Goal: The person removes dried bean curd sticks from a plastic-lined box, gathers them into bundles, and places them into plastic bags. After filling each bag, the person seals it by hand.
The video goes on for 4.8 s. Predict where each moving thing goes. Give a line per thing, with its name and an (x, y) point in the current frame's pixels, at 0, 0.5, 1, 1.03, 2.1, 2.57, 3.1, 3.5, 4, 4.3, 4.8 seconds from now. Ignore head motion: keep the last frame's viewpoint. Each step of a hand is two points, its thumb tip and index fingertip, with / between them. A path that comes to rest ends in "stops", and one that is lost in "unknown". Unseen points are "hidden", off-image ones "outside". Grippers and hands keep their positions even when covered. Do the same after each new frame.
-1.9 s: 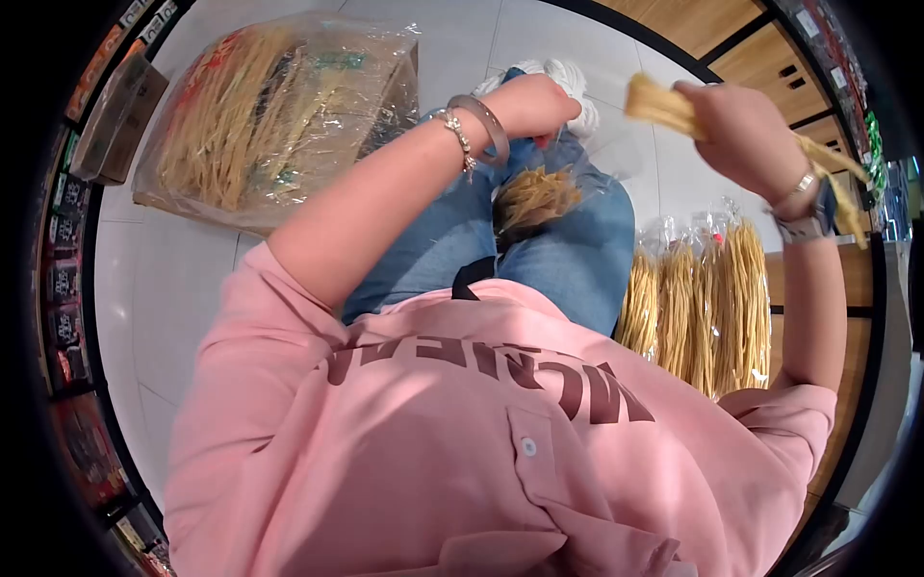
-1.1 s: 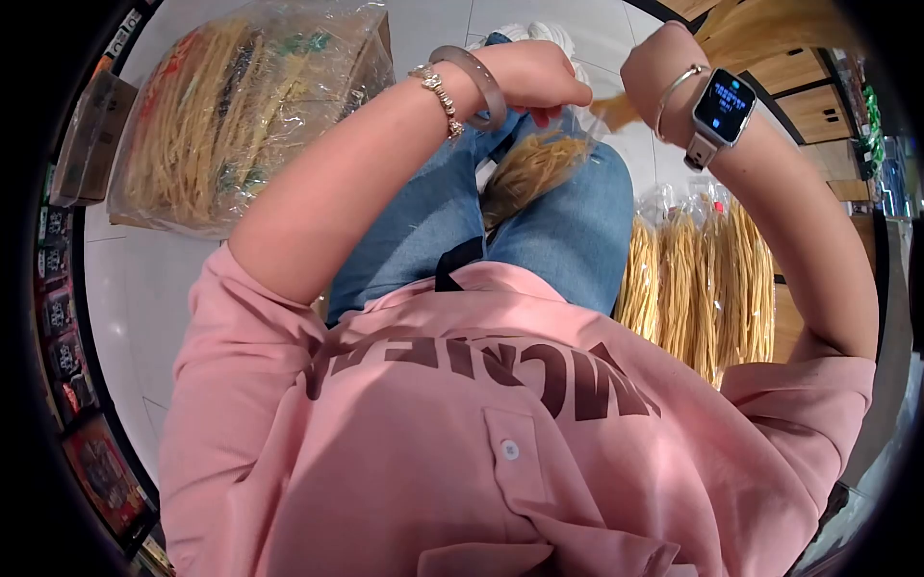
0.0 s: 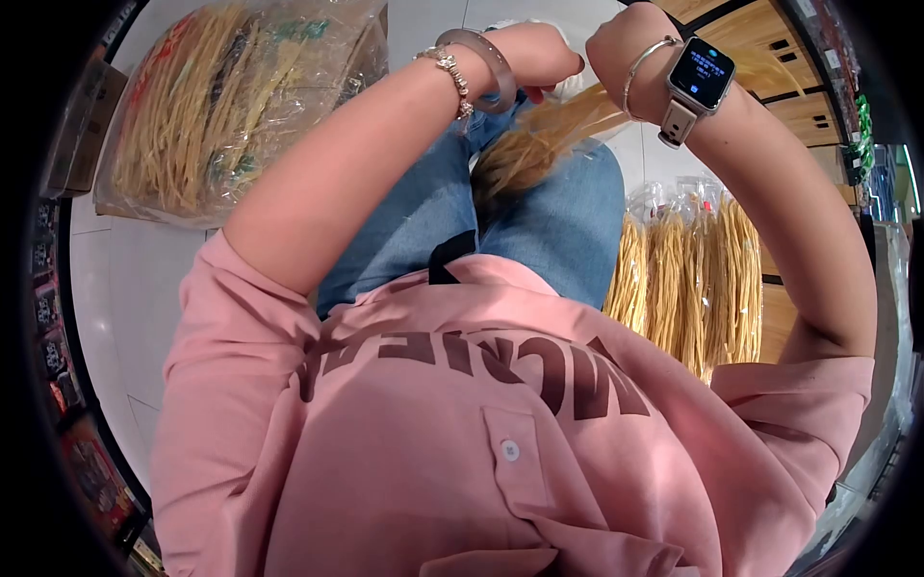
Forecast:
clear plastic bag of bean curd sticks: (523, 156) (519, 152) (519, 153) (520, 153) (519, 160) (540, 167) (508, 146) (498, 139) (495, 142) (497, 140) (506, 144)
bundle of dried bean curd sticks: (642, 89) (625, 41) (634, 63) (637, 65) (653, 187) (661, 115) (624, 84) (620, 67) (633, 61) stops
left hand: (580, 64)/(551, 84) (556, 49)/(532, 68) (557, 72)/(539, 98) (561, 76)/(542, 101) (622, 203)/(606, 205) (588, 108)/(579, 127) (577, 69)/(555, 99) (552, 73)/(540, 84) (553, 73)/(541, 87) (567, 73)/(552, 85) (568, 73)/(560, 80)
right hand: (616, 84)/(623, 74) (707, 32)/(710, 14) (742, 51)/(741, 18) (750, 57)/(743, 24) (762, 239)/(751, 220) (745, 102)/(737, 93) (770, 35)/(754, 36) (725, 27)/(726, 33) (762, 41)/(738, 16) (759, 51)/(735, 29) (739, 38)/(712, 18)

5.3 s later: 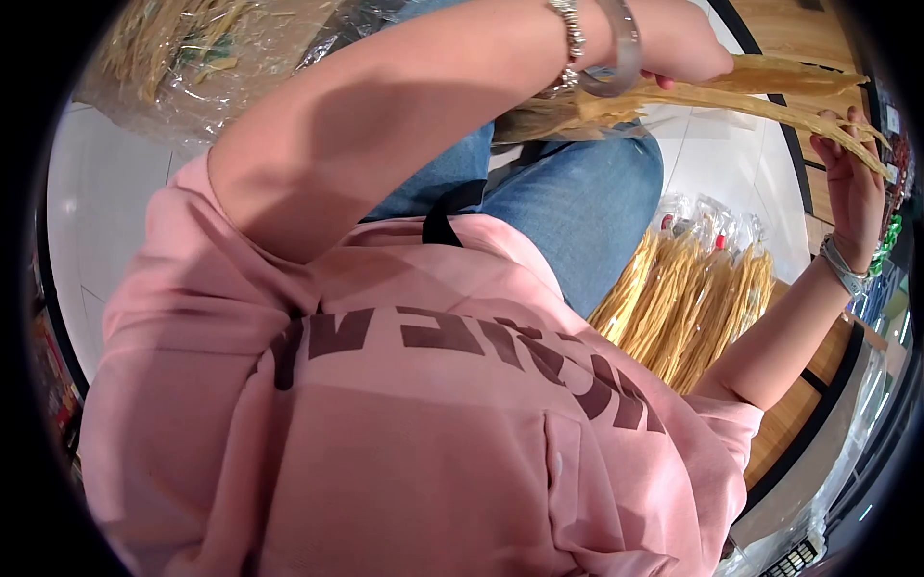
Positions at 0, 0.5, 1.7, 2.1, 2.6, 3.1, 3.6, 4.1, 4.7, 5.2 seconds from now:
clear plastic bag of bean curd sticks: (577, 118) (575, 118) (617, 116) (628, 100) (634, 102) (630, 107) (627, 114) (604, 140) (619, 216) (582, 165)
bundle of dried bean curd sticks: (744, 87) (726, 110) (785, 135) (763, 105) (757, 105) (732, 112) (719, 115) (724, 146) (767, 261) (699, 214)
left hand: (711, 60)/(689, 78) (537, 123)/(604, 69) (742, 128)/(753, 106) (741, 91)/(742, 77) (743, 93)/(744, 82) (738, 103)/(733, 91) (741, 120)/(738, 110) (740, 137)/(739, 125) (703, 232)/(725, 227) (647, 212)/(666, 192)
right hand: (853, 140)/(840, 105) (857, 161)/(846, 125) (837, 129)/(824, 96) (859, 166)/(850, 109) (801, 110)/(776, 89) (770, 116)/(751, 99) (710, 123)/(700, 100) (694, 157)/(677, 129) (631, 208)/(628, 184) (623, 211)/(633, 203)

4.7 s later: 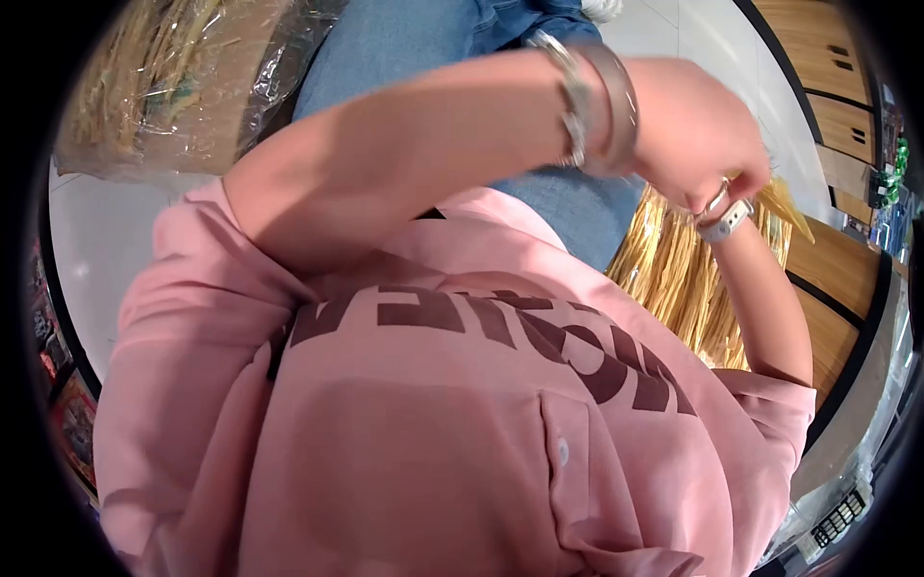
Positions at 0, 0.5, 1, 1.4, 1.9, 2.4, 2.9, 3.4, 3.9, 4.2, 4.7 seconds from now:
clear plastic bag of bean curd sticks: (592, 176) (550, 128) (561, 114) (551, 104) (546, 115) (575, 133) (571, 123) (557, 100) (577, 98) (600, 96) (614, 96)
bundle of dried bean curd sticks: (772, 195) (690, 154) (700, 70) (621, 58) (725, 49) (733, 85) (714, 79) (661, 54) (765, 74) (787, 132) (784, 184)
left hand: (686, 176)/(712, 166) (629, 163)/(647, 137) (662, 66)/(655, 61) (631, 31)/(628, 29) (690, 54)/(681, 43) (704, 81)/(694, 73) (675, 78)/(667, 77) (617, 25)/(618, 20) (618, 38)/(626, 35) (599, 55)/(623, 57) (564, 135)/(595, 122)
right hand: (615, 161)/(607, 137) (608, 165)/(617, 155) (629, 107)/(625, 87) (608, 84)/(612, 65) (601, 92)/(587, 63) (593, 116)/(571, 92) (574, 94)/(562, 71) (713, 199)/(703, 148) (857, 97)/(837, 73) unknown

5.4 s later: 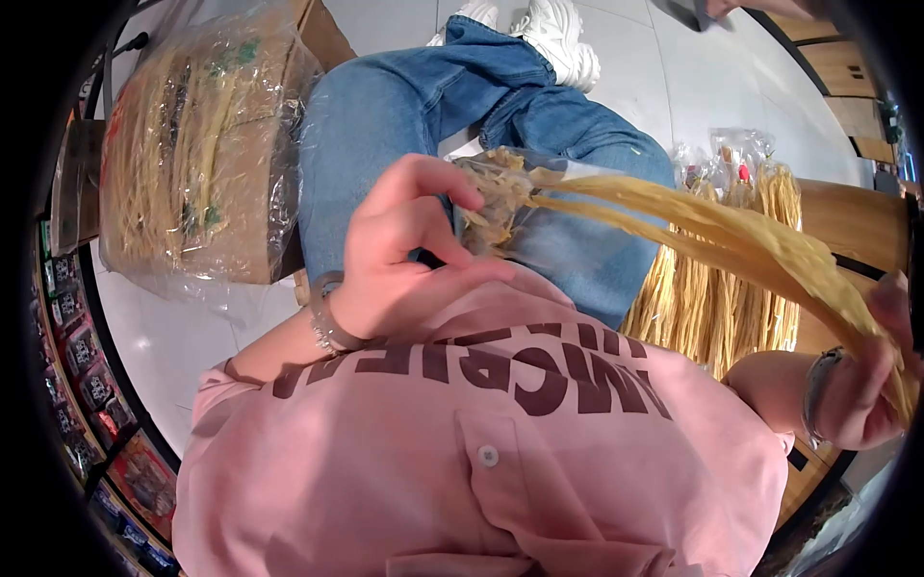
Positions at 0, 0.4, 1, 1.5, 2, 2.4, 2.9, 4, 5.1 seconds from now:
clear plastic bag of bean curd sticks: (505, 202) (509, 211) (499, 207) (508, 183) (500, 171) (507, 185) (406, 155) (456, 202) (450, 217)
bundle of dried bean curd sticks: (722, 231) (716, 206) (577, 201) (528, 156) (506, 133) hidden hidden (498, 186) (490, 201)
left hand: (504, 272)/(451, 260) (510, 269)/(463, 262) (495, 256)/(448, 252) (466, 216)/(464, 201) (470, 189)/(461, 179) (495, 189)/(480, 178) (530, 213)/(516, 196) (579, 297)/(584, 280) (576, 307)/(580, 284)
right hand: (844, 359)/(870, 306) (809, 245)/(807, 191) (589, 229)/(575, 187) (585, 179)/(571, 147) (548, 132)/(548, 127) (545, 129)/(551, 121) (521, 183)/(520, 166) (542, 183)/(552, 173) (539, 209)/(537, 182)

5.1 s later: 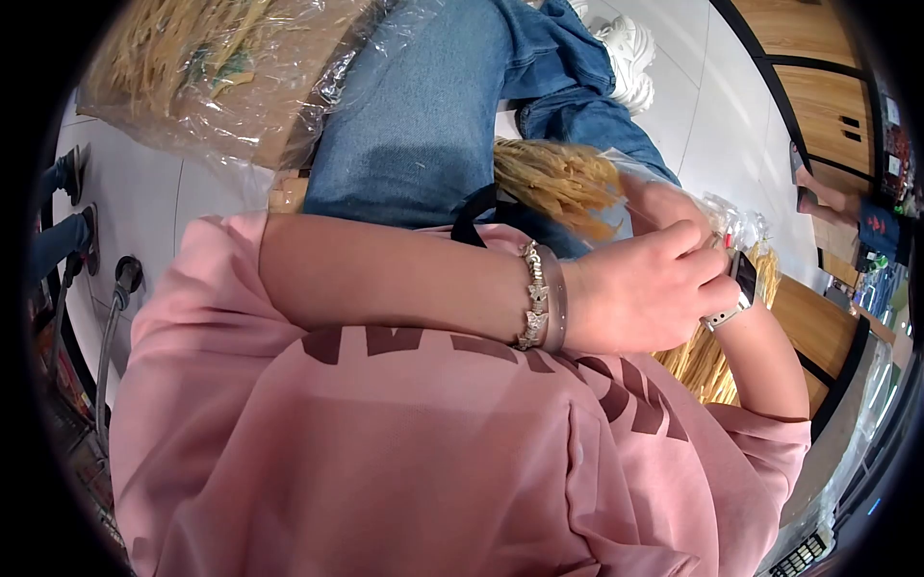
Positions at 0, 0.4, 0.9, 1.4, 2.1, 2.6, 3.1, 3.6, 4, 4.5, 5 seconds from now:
clear plastic bag of bean curd sticks: (570, 188) (555, 173) (514, 167) (522, 160) (498, 143) (649, 225) (647, 197) (633, 200) (638, 198) (657, 200) (651, 209)
single dried bean curd stick: (238, 29) (238, 29) (238, 29) (238, 29) outside (829, 154) (751, 233) (702, 247) (727, 256) (732, 237) (774, 221)
left hand: (669, 316)/(675, 298) (660, 305)/(662, 283) (625, 270)/(617, 265) (620, 276)/(627, 265) (590, 251)/(578, 248) (590, 257)/(608, 214) (567, 207)/(606, 192) (526, 229)/(583, 216) (545, 213)/(589, 203) (607, 170)/(631, 172) (616, 169)/(641, 173)
right hand: (628, 215)/(630, 190) (604, 194)/(604, 178) (635, 79)/(590, 20) outside outside (870, 231)/(885, 192) (778, 256)/(777, 204) (753, 279)/(758, 244) (771, 286)/(784, 267) (767, 262)/(778, 250) (818, 279)/(832, 271)

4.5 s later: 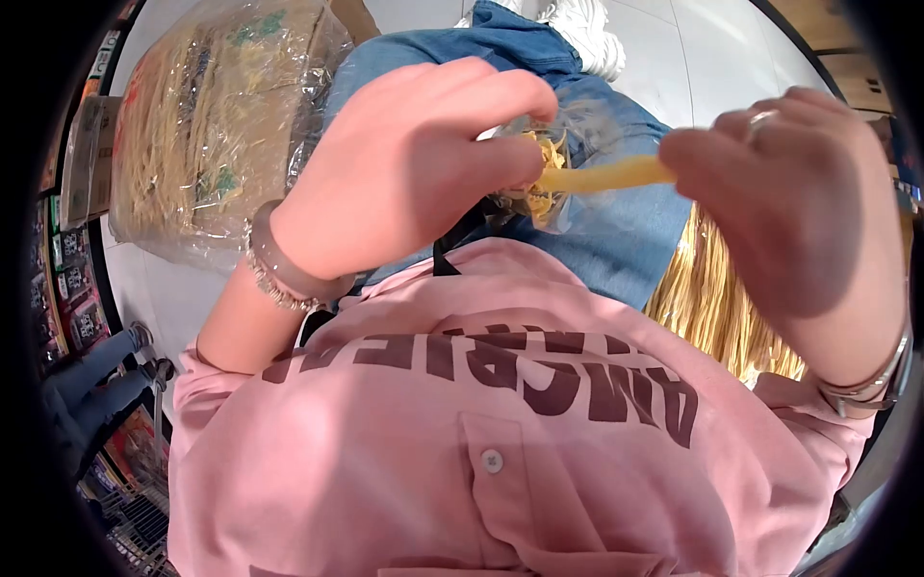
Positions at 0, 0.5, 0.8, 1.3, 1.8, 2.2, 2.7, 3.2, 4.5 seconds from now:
clear plastic bag of bean curd sticks: (549, 176) (537, 189) (535, 188) (548, 194) (524, 183) (524, 198) (502, 220) (498, 217) (399, 171)
single dried bean curd stick: (621, 175) (655, 129) (630, 186) (581, 213) (590, 174) (600, 184) hidden hidden hidden
left hand: (485, 176)/(504, 166) (489, 172)/(505, 164) (481, 189)/(517, 147) (482, 216)/(534, 171) (581, 78)/(583, 69) (616, 87)/(614, 85) (596, 121)/(592, 112) (581, 117)/(584, 112) (484, 228)/(502, 210)
right hand: (699, 179)/(698, 157) (777, 165)/(787, 143) (746, 189)/(751, 169) (645, 248)/(651, 230) (643, 151)/(646, 153) (646, 162)/(648, 157) (587, 151)/(565, 137) (591, 149)/(581, 138) (201, 108)/(187, 106)

